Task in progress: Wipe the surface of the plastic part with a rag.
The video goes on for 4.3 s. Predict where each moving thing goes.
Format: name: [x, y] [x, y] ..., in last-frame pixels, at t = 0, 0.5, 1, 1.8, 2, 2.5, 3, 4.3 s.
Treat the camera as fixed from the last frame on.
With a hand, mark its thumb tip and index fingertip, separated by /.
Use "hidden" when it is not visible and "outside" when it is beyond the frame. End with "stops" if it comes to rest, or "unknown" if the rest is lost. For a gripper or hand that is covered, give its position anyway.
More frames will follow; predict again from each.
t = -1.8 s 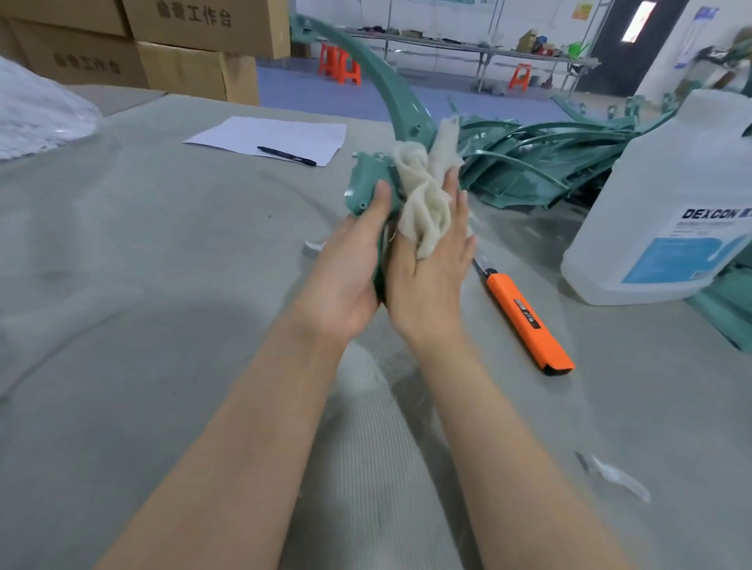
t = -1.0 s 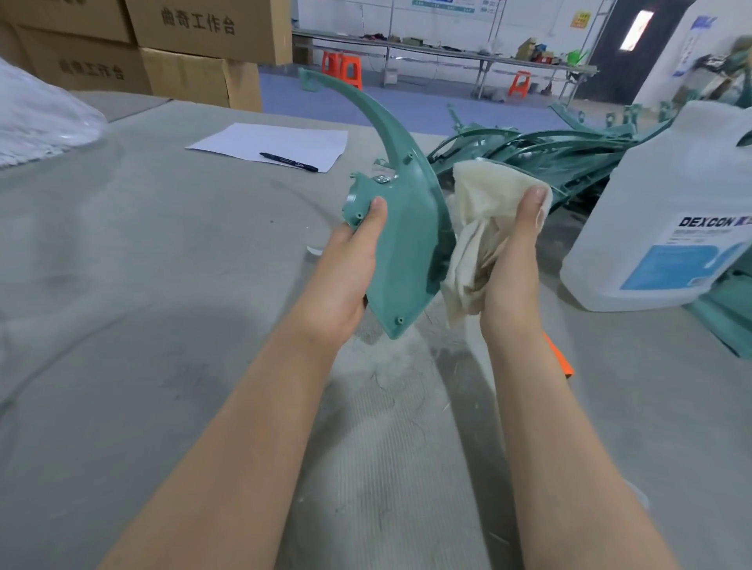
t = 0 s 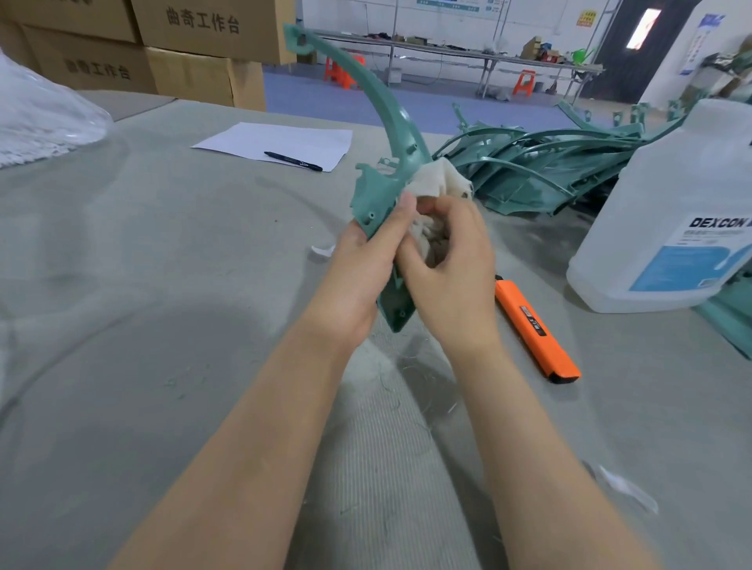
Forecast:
green curved plastic part: [388, 200] [366, 198] [399, 243] [394, 209] [398, 228] [390, 228] [372, 225] [415, 358]
off-white rag: [435, 200] [422, 216] [488, 218] [453, 180] [453, 188] [446, 196] [427, 210] [503, 288]
left hand: [407, 202]/[428, 201] [391, 219]/[392, 198] [399, 220]/[399, 213] [410, 204]/[430, 221] [388, 190]/[418, 213] [363, 186]/[400, 212] [324, 182]/[364, 203] [439, 313]/[423, 311]
right hand: [399, 231]/[409, 209] [411, 228]/[443, 194] [523, 219]/[533, 193] [424, 205]/[437, 172] [421, 213]/[440, 175] [423, 224]/[433, 185] [424, 243]/[422, 211] [482, 258]/[478, 266]

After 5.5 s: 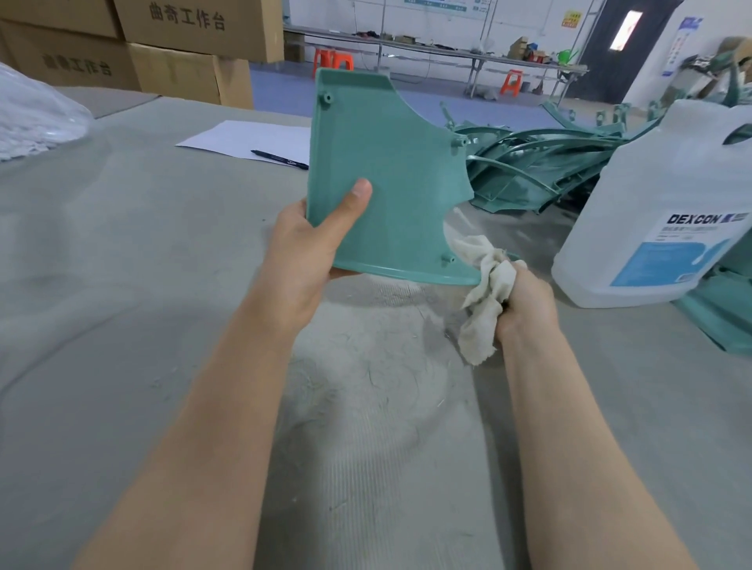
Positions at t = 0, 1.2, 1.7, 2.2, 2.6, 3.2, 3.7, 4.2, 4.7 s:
green curved plastic part: [394, 200] [294, 175] [209, 176] [227, 174] [225, 171] [235, 178] [237, 182] [245, 177] [352, 194]
off-white rag: [486, 288] [437, 279] [432, 297] [406, 265] [413, 273] [418, 271] [411, 285] [413, 296] [472, 238]
left hand: [363, 183]/[372, 187] [289, 186]/[309, 185] [254, 217]/[249, 212] [259, 219]/[256, 210] [259, 215]/[258, 204] [264, 223]/[261, 204] [263, 226]/[262, 204] [253, 213]/[263, 190] [321, 206]/[335, 207]
right hand: [496, 267]/[494, 267] [464, 237]/[452, 246] [482, 206]/[447, 259] [390, 261]/[398, 254] [411, 231]/[413, 251] [420, 232]/[409, 251] [408, 245]/[407, 269] [396, 260]/[397, 281] [506, 197]/[477, 214]

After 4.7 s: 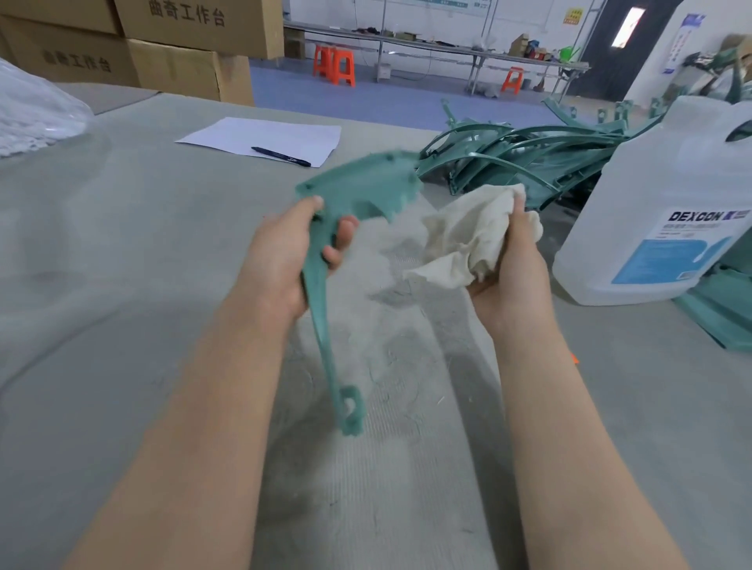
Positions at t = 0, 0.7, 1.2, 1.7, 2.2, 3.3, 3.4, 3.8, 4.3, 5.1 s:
green curved plastic part: [353, 190] [384, 225] [392, 233] [413, 230] [426, 240] [414, 230] [369, 200] [376, 201] [377, 213] [388, 247]
off-white rag: [474, 235] [434, 269] [442, 278] [471, 260] [480, 267] [502, 270] [494, 264] [434, 232] [431, 245] [463, 216]
left hand: [322, 203]/[336, 203] [368, 224]/[385, 231] [377, 231]/[394, 240] [391, 226]/[406, 243] [399, 234]/[411, 259] [370, 224]/[384, 251] [338, 203]/[360, 216] [365, 210]/[392, 226] [363, 222]/[378, 230] [387, 233]/[394, 239]
right hand: [508, 194]/[479, 211] [442, 236]/[435, 257] [450, 237]/[447, 265] [450, 236]/[448, 234] [467, 242]/[472, 248] [514, 248]/[504, 250] [515, 233]/[499, 231] [391, 225]/[424, 207] [432, 227]/[434, 244] [431, 205]/[471, 186]

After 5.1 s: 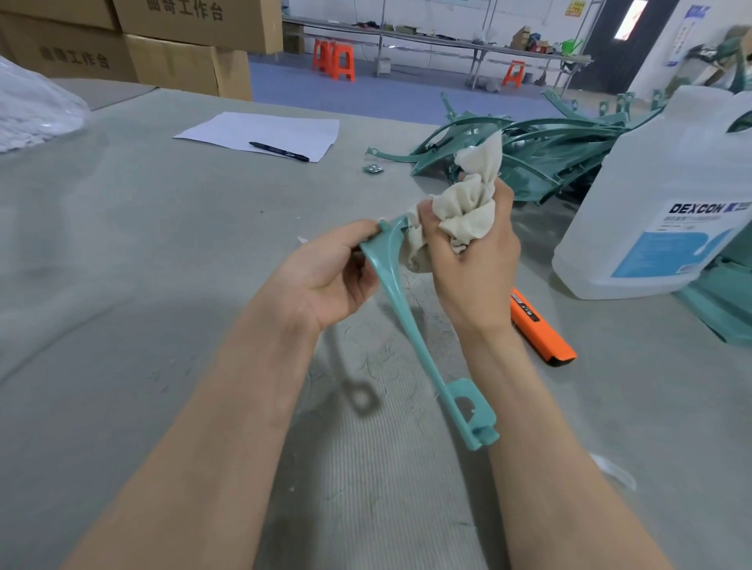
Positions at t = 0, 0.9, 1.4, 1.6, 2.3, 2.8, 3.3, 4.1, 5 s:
green curved plastic part: [385, 241] [372, 227] [395, 195] [411, 202] [400, 196] [392, 198] [385, 207] [378, 171] [327, 150]
off-white rag: [461, 209] [455, 217] [449, 235] [470, 231] [461, 231] [475, 238] [454, 250] [403, 239] [363, 326]
left hand: [384, 228]/[390, 233] [368, 219]/[376, 223] [385, 210]/[393, 217] [398, 217]/[409, 228] [383, 213]/[392, 229] [370, 206]/[379, 223] [359, 209]/[369, 226] [330, 211]/[362, 229] [285, 199]/[304, 221]
right hand: [428, 199]/[468, 179] [486, 186]/[454, 199] [457, 196]/[441, 198] [494, 177]/[465, 188] [472, 178]/[452, 182] [498, 193]/[465, 194] [444, 205]/[431, 207] [389, 208]/[384, 211] [333, 325]/[327, 318]

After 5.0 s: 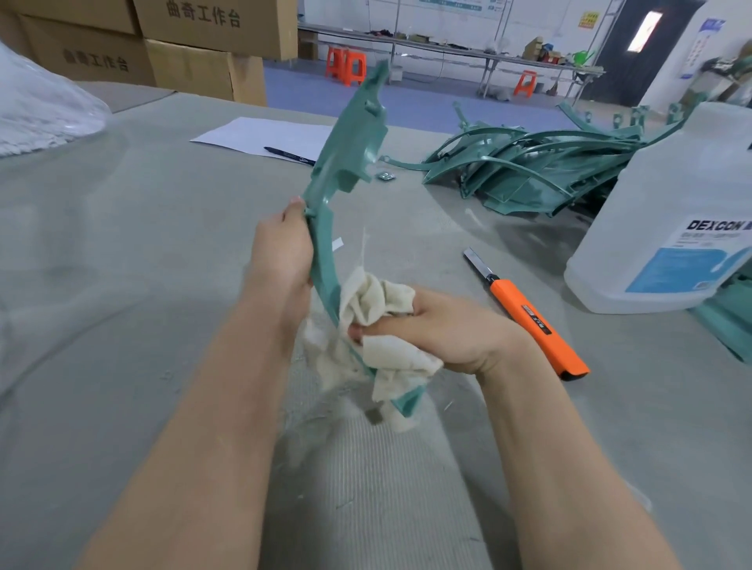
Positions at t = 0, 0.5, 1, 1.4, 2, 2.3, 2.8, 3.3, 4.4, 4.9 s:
green curved plastic part: [344, 159] [377, 166] [421, 179] [430, 189] [420, 219] [407, 247] [393, 254] [380, 259] [349, 240] [317, 226]
off-white rag: [376, 335] [374, 297] [405, 243] [440, 234] [495, 237] [506, 240] [483, 215] [440, 237] [417, 256] [414, 349]
left hand: [301, 205]/[319, 228] [335, 225]/[351, 244] [365, 251]/[384, 265] [375, 237]/[390, 259] [421, 229]/[414, 221] [381, 210]/[396, 204] [368, 191]/[398, 208] [350, 185]/[394, 213] [291, 171]/[346, 196] unknown
right hand: [346, 332]/[341, 326] [344, 279]/[343, 287] [394, 237]/[381, 230] [437, 231]/[433, 237] [518, 185]/[491, 218] [530, 208]/[530, 212] [497, 193]/[511, 182] [438, 218]/[464, 186] [413, 246]/[418, 254] [341, 295]/[334, 279]

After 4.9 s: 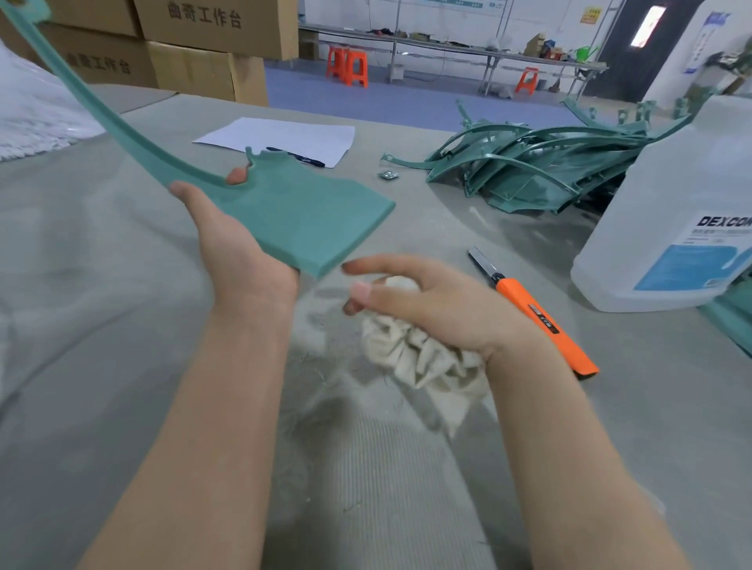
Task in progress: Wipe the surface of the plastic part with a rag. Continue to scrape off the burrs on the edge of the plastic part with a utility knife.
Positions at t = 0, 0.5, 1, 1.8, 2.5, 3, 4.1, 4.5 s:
green curved plastic part: [321, 227] [287, 213] [294, 217] [299, 206] [339, 189] [327, 179] [339, 184] [342, 184]
off-white rag: [421, 350] [423, 340] [479, 329] [397, 328] [417, 295] [517, 317] [478, 387] [478, 387]
orange utility knife: [541, 317] [541, 317] [541, 317] [541, 317] [541, 317] [541, 317] [428, 244] [410, 256]
right hand: [346, 296]/[339, 279] [362, 288]/[364, 302] [454, 274]/[451, 287] [350, 270]/[372, 272] [409, 233]/[402, 240] [523, 223]/[499, 272] [428, 195]/[417, 244] [405, 211]/[409, 271]

